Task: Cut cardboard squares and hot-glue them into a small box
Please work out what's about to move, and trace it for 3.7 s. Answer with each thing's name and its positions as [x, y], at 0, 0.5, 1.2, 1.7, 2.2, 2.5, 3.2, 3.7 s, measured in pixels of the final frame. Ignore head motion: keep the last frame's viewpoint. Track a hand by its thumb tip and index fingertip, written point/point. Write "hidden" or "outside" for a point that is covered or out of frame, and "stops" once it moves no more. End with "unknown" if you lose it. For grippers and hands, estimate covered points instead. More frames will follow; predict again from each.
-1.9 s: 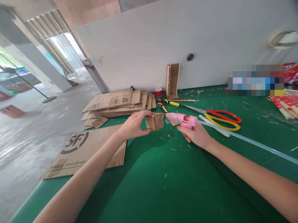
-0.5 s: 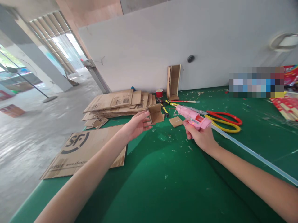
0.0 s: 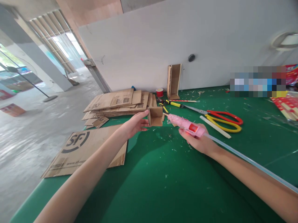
pink hot glue gun: [186, 126] [176, 132] [174, 132] [173, 132] [174, 131] [175, 129] [178, 131] [177, 126]
small partly built cardboard box: [156, 116] [159, 118] [163, 121] [163, 122] [162, 120] [161, 119] [158, 117] [162, 121]
left hand: [149, 110]/[152, 117] [155, 116]/[153, 114] [161, 122]/[157, 116] [161, 122]/[156, 116] [159, 121]/[155, 115] [157, 119]/[154, 115] [153, 118]/[152, 113] [158, 121]/[159, 116]
right hand: [179, 130]/[185, 136] [176, 137]/[179, 138] [176, 136]/[179, 138] [176, 137]/[180, 137] [177, 135]/[181, 137] [178, 134]/[182, 136] [177, 136]/[180, 138] [173, 132]/[177, 138]

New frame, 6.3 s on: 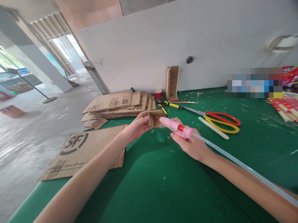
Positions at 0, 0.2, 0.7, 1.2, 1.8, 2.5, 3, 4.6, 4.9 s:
pink hot glue gun: [177, 127] [174, 127] [173, 128] [172, 129] [173, 131] [184, 123] [192, 117] [188, 112] [187, 112]
small partly built cardboard box: [156, 118] [158, 120] [160, 121] [161, 120] [161, 121] [160, 121] [158, 122] [155, 127] [161, 125]
left hand: [150, 117]/[152, 112] [153, 119]/[154, 115] [156, 122]/[156, 117] [156, 120]/[157, 117] [157, 120]/[159, 120] [154, 117]/[155, 119] [153, 117]/[153, 118] [151, 132]/[152, 118] [158, 132]/[159, 117]
right hand: [172, 135]/[176, 142] [171, 134]/[175, 140] [169, 134]/[178, 142] [170, 135]/[178, 143] [170, 136]/[179, 144] [175, 129]/[180, 135] [181, 123]/[179, 123] [183, 118]/[182, 109] [183, 118]/[181, 111]

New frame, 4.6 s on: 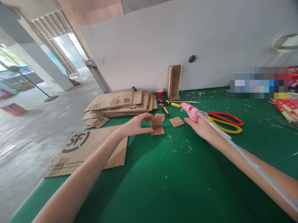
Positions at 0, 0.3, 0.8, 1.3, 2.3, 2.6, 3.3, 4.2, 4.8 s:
small partly built cardboard box: [157, 126] [163, 124] [164, 124] [164, 124] [158, 123] [160, 125] [164, 129] [167, 136] [167, 131]
small cardboard square: [177, 122] [177, 122] [177, 122] [177, 122] [176, 126] [175, 130] [171, 121] [165, 128] [154, 126]
left hand: [153, 131]/[154, 117] [160, 131]/[161, 116] [162, 129]/[164, 116] [161, 129]/[163, 116] [155, 131]/[156, 115] [157, 135]/[155, 119] [162, 138]/[162, 122] [165, 135]/[169, 118] [154, 135]/[162, 114]
right hand: [186, 118]/[184, 109] [186, 117]/[183, 110] [189, 119]/[189, 118] [194, 128]/[206, 135] [181, 132]/[176, 127] [178, 133]/[177, 130] [171, 128]/[171, 120] [170, 132]/[166, 124] [168, 142]/[165, 116]

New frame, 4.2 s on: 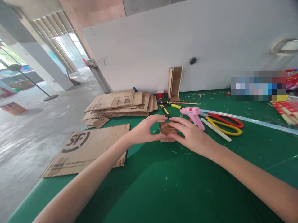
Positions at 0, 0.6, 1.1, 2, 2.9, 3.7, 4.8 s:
small partly built cardboard box: [168, 137] [168, 133] [167, 133] [167, 132] [168, 133] [168, 133] [163, 119]
small cardboard square: [166, 129] [155, 127] [157, 131] [158, 131] [159, 131] [152, 131] [157, 135]
left hand: [165, 136]/[169, 119] [154, 136]/[163, 115] [158, 142]/[160, 121] [161, 142]/[163, 124] [162, 142]/[163, 124] [155, 140]/[159, 122] [154, 116]/[154, 108]
right hand: [171, 133]/[167, 125] [168, 143]/[166, 117] [171, 140]/[168, 119] [171, 142]/[167, 122] [182, 121]/[179, 113] [176, 149]/[170, 122] [167, 135]/[169, 122]

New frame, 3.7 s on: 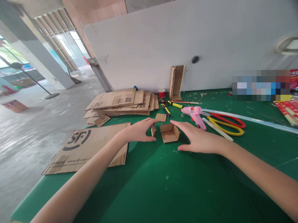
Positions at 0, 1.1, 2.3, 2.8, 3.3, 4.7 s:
small partly built cardboard box: [170, 133] [164, 118] [167, 122] [168, 122] [168, 122] [172, 121]
small cardboard square: [153, 130] [158, 134] stops
left hand: [157, 139]/[160, 121] [156, 115]/[156, 107] [162, 125]/[164, 117] [163, 125]/[165, 115] [164, 124]/[165, 115] [165, 126]/[168, 115]
right hand: [177, 148]/[171, 121] [168, 134]/[171, 121] [176, 125]/[171, 120] [176, 125]/[172, 117] [177, 125]/[172, 118] [178, 126]/[178, 120]

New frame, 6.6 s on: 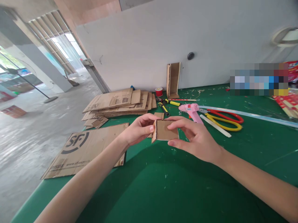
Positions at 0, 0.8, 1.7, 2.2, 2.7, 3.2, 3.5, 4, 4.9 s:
small partly built cardboard box: [165, 131] [164, 132] [167, 124] [170, 132] [172, 133] [174, 134] [175, 132] stops
left hand: [155, 129]/[158, 121] [154, 131]/[157, 124] [160, 125]/[162, 122] [161, 119]/[163, 118] [168, 131]/[172, 125] [168, 130]/[168, 123] [170, 129]/[171, 124] [172, 129]/[172, 125] [171, 129]/[170, 128]
right hand: [169, 144]/[168, 130] [168, 146]/[167, 124] [173, 128]/[169, 121] [177, 123]/[172, 121] [176, 125]/[176, 127] [176, 126]/[175, 127] [178, 127]/[175, 128] [179, 129]/[174, 129] [176, 131]/[175, 131]

